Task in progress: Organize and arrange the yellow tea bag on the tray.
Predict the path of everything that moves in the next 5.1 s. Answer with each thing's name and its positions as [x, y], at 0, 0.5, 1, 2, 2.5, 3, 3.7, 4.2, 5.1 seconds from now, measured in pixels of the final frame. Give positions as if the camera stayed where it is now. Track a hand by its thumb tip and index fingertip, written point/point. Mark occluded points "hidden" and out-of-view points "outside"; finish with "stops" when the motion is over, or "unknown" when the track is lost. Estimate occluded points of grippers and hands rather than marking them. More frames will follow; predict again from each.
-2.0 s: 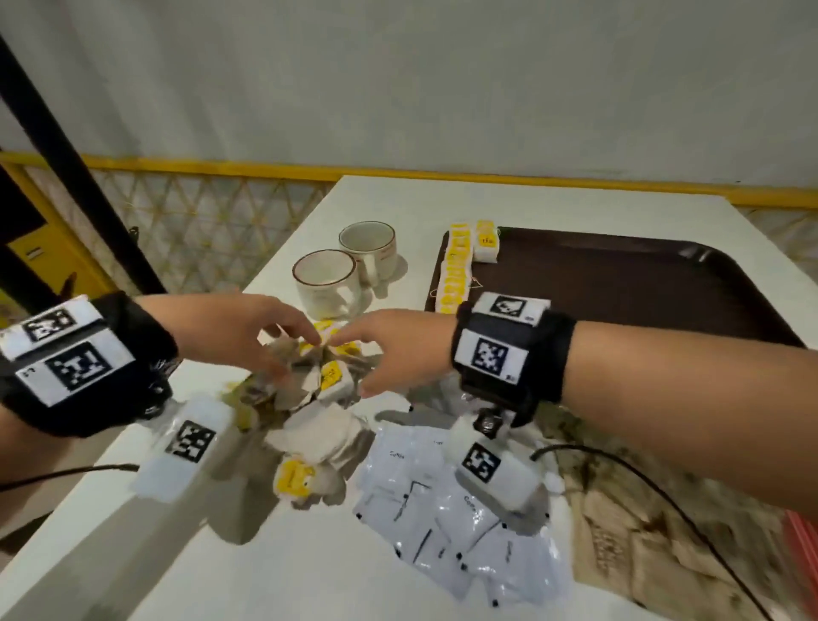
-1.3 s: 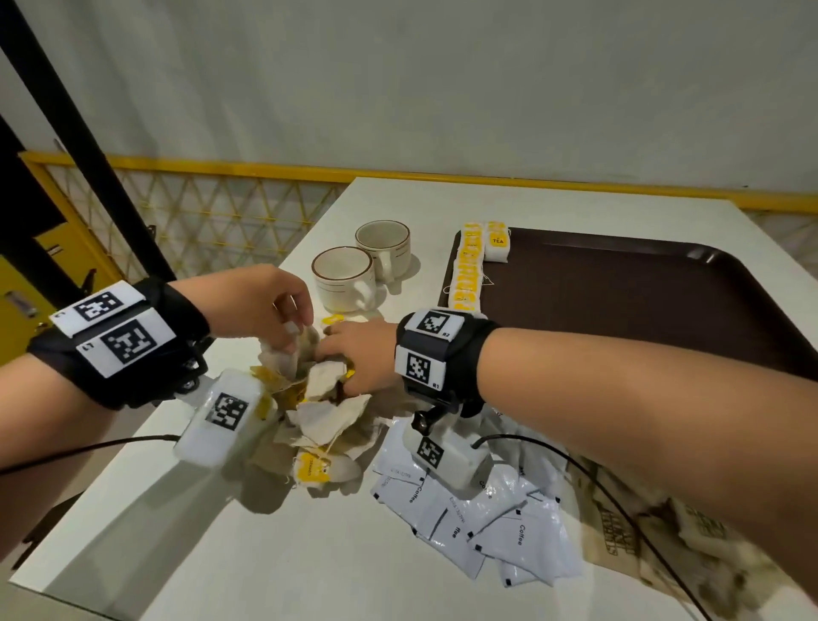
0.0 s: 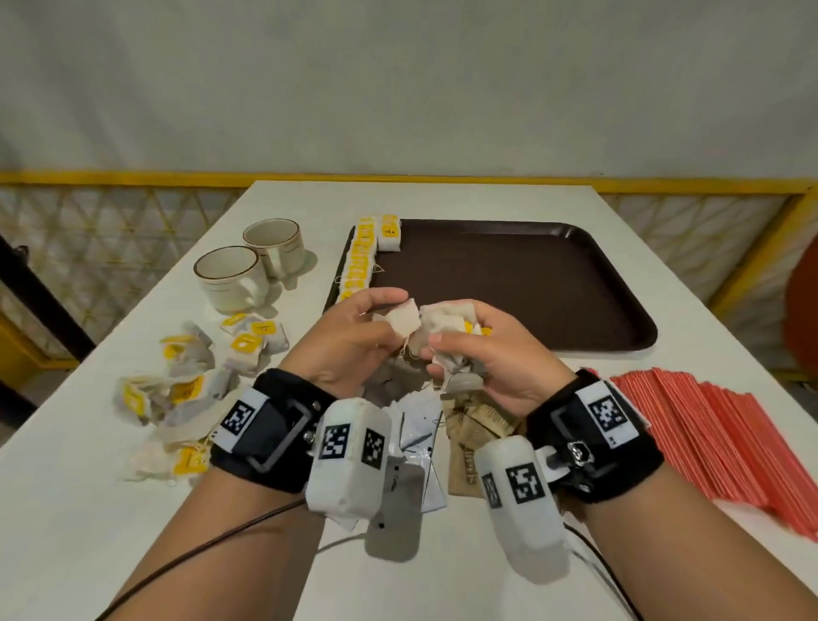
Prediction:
yellow-tagged tea bag: [403, 318] [394, 309] [391, 299] [391, 290] [406, 311] [395, 311] [395, 309] [398, 305] [364, 304]
yellow-tagged tea bag: hidden [431, 362] [437, 363] [416, 319] [413, 308] [395, 306] [394, 304] hidden hidden
yellow-tagged tea bag: hidden [464, 379] [464, 379] [464, 379] [464, 379] [464, 379] [469, 382] [406, 327] [363, 298]
left hand: [410, 343]/[412, 297] [409, 326]/[409, 297] [388, 293]/[397, 294] [383, 298]/[383, 290] [392, 300]/[393, 297] [392, 306]/[380, 295] [389, 298]/[383, 294] [398, 315]/[398, 306] [357, 294]/[352, 287]
right hand: [426, 342]/[426, 316] [434, 329]/[428, 331] [440, 342]/[444, 320] [418, 314]/[415, 277] [414, 303]/[418, 271] [493, 368]/[453, 353] [484, 378]/[469, 370] [420, 322]/[412, 286] [416, 368]/[404, 345]

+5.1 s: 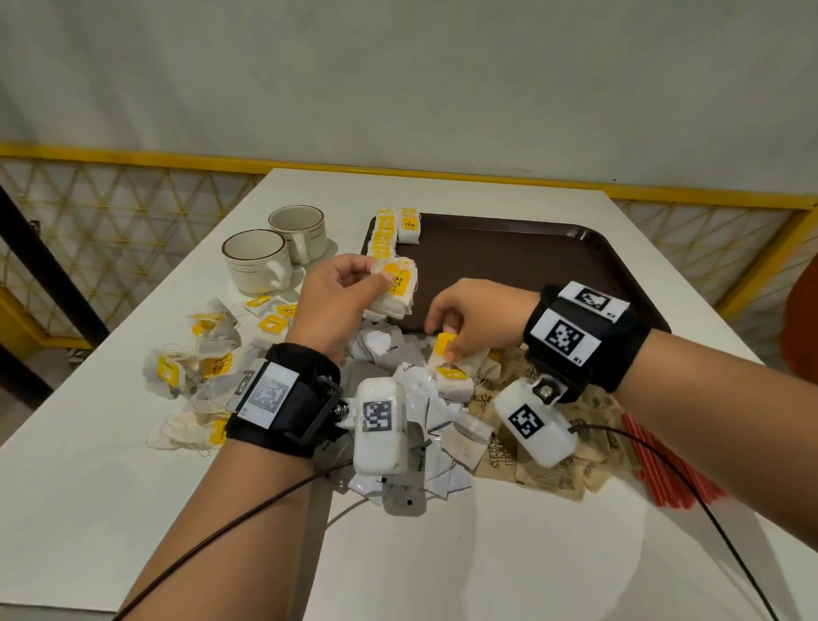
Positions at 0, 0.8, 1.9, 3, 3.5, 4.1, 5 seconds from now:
yellow-tagged tea bag: [395, 289] [398, 290] [406, 296] [414, 300] [412, 221] stops
yellow-tagged tea bag: [442, 348] hidden [448, 370] stops
yellow-tagged tea bag: [454, 384] [460, 384] [469, 382] [451, 351] [454, 219] [414, 244] [411, 252]
left hand: [389, 280]/[385, 273] [391, 280]/[390, 274] [401, 289]/[398, 283] [409, 296]/[406, 291] [402, 222]/[406, 210] [408, 225]/[413, 222] [400, 218]/[406, 208]
right hand: [440, 355]/[428, 332] [450, 382]/[425, 356] [471, 384]/[465, 356] [461, 339]/[443, 329] [454, 204]/[452, 201] [414, 230]/[410, 228] [415, 234]/[423, 223]

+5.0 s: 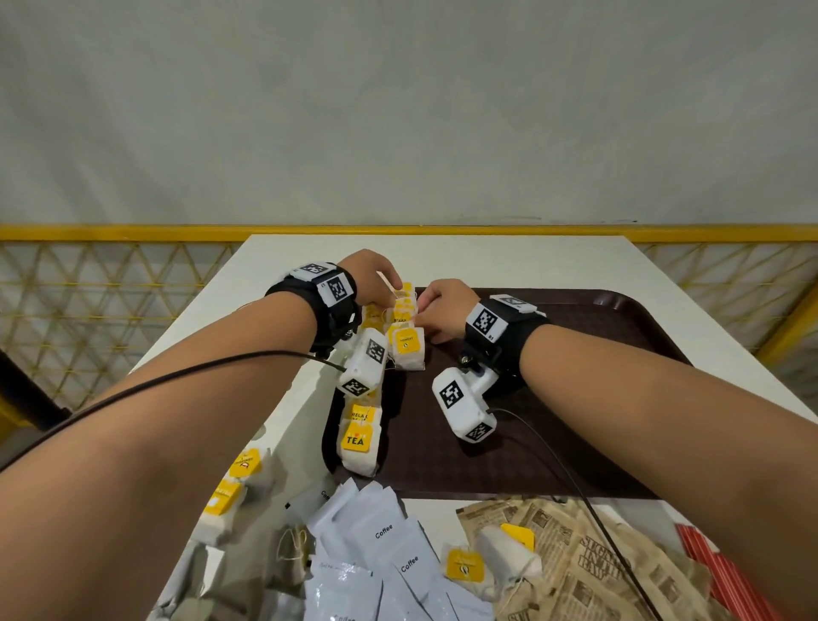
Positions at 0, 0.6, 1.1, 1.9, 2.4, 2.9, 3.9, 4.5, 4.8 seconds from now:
left hand: [391, 304]/[398, 292] [395, 302]/[384, 304] [394, 313]/[385, 313] [393, 319]/[378, 322] [396, 339]/[383, 332] [393, 314]/[387, 315] [385, 316]/[375, 315] [370, 317]/[368, 313] [384, 320]/[385, 320]
right hand: [410, 322]/[419, 311] [415, 320]/[419, 317] [423, 322]/[420, 321] [408, 343]/[419, 334] [412, 360]/[418, 351] [414, 344]/[418, 331] [409, 352]/[423, 347] [420, 341]/[410, 335] [410, 345]/[406, 326]

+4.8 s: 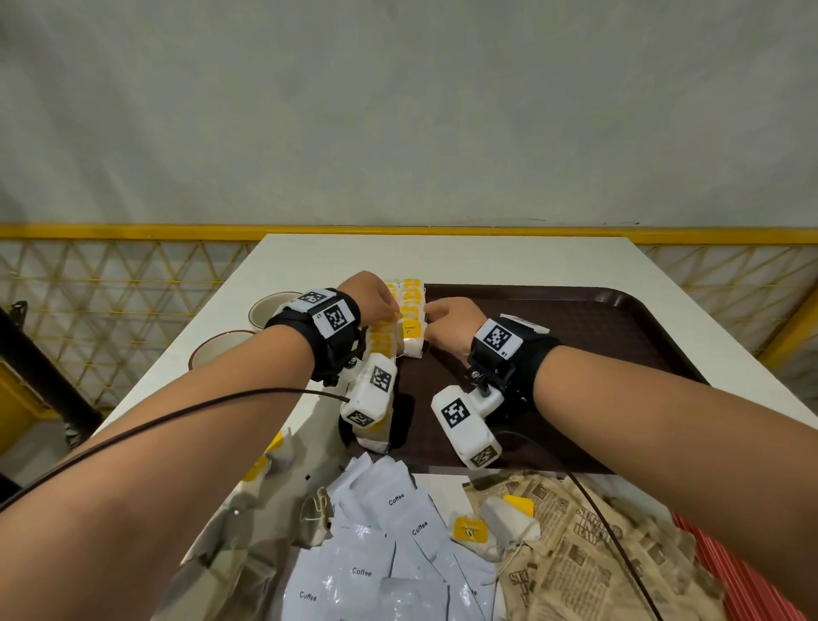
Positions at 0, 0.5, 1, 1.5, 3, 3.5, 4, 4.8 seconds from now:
yellow-tagged tea bag: [473, 534] [473, 534] [473, 534] [473, 534] [473, 474] [439, 451] [408, 453] [436, 476]
yellow-tagged tea bag: [510, 520] [510, 520] [510, 520] [510, 520] [510, 520] [510, 520] [470, 537] [452, 495]
left hand: [395, 313]/[395, 313] [404, 316]/[390, 321] [402, 315]/[397, 314] [465, 497]/[466, 479] [468, 453]/[469, 433] [430, 449]/[424, 438] [399, 436]/[392, 442] [436, 477]/[436, 468]
right hand: [419, 337]/[415, 320] [415, 354]/[423, 343] [422, 350]/[427, 341] [515, 550]/[480, 491] [521, 501]/[522, 489] [468, 470]/[467, 457] [457, 519]/[453, 521] [464, 489]/[448, 434]

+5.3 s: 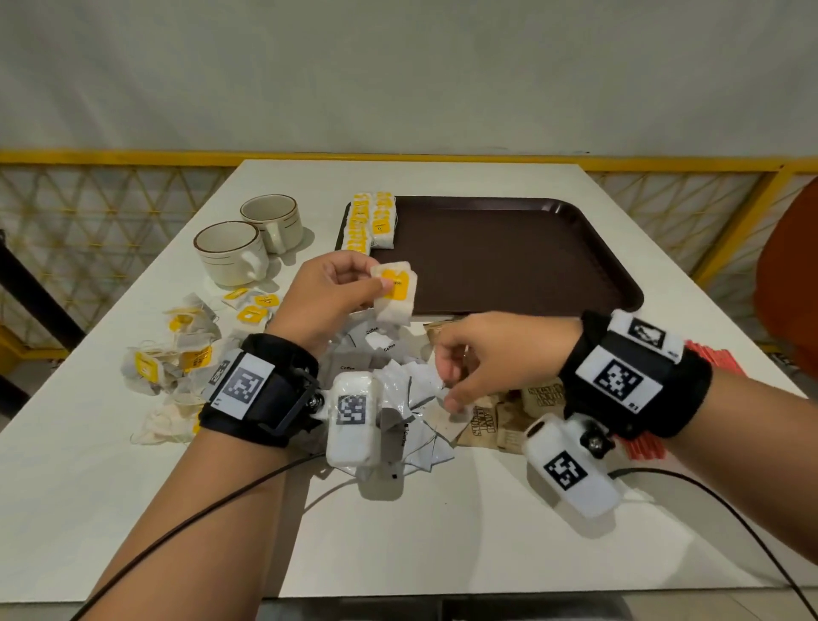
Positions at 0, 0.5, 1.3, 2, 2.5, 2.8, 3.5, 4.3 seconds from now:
yellow-tagged tea bag: [394, 293] [393, 289] [391, 289] [381, 248] [389, 240] [386, 234] [382, 236] [384, 243]
yellow-tagged tea bag: [395, 289] [393, 284] [393, 286] [382, 245] [389, 234] [386, 230] [382, 231] [383, 238]
yellow-tagged tea bag: [449, 415] [447, 411] [446, 314] [469, 269] [414, 245] [385, 269] stops
left hand: [390, 283]/[386, 275] [385, 279]/[379, 273] [385, 280]/[381, 272] [375, 239]/[377, 227] [389, 229]/[387, 223] [378, 233]/[381, 226] [373, 219]/[380, 219] [380, 216]/[374, 219]
right hand: [440, 406]/[444, 380] [441, 377]/[435, 367] [463, 324]/[434, 288] [451, 252]/[431, 269] [414, 244]/[399, 224] [398, 242]/[386, 228] [385, 243]/[398, 224] [392, 246]/[399, 228]

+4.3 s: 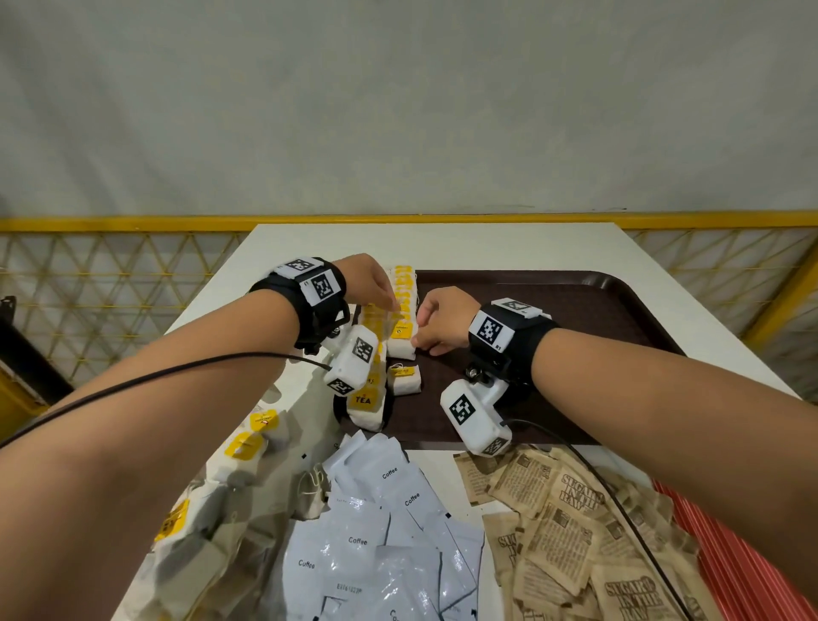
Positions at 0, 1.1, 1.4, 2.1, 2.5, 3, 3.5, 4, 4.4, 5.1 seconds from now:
yellow-tagged tea bag: [405, 379] [405, 379] [405, 379] [403, 358] [403, 345] [397, 347] [397, 347] [403, 345] [401, 347] hidden
left hand: [399, 304]/[392, 305] [389, 321]/[384, 313] [390, 326]/[383, 316] [403, 339]/[397, 331] [401, 327]/[396, 321] [397, 329]/[392, 322] [393, 328]/[384, 324] [387, 316]/[373, 315] [356, 328]/[359, 327] [288, 398]/[305, 394]
right hand: [412, 342]/[421, 323] [403, 352]/[415, 345] [402, 352]/[416, 344] [414, 359]/[419, 333] [409, 361]/[421, 345] [399, 365]/[411, 352] [397, 362]/[408, 350] [406, 355]/[411, 355] [407, 354]/[409, 347] [332, 366]/[314, 356]

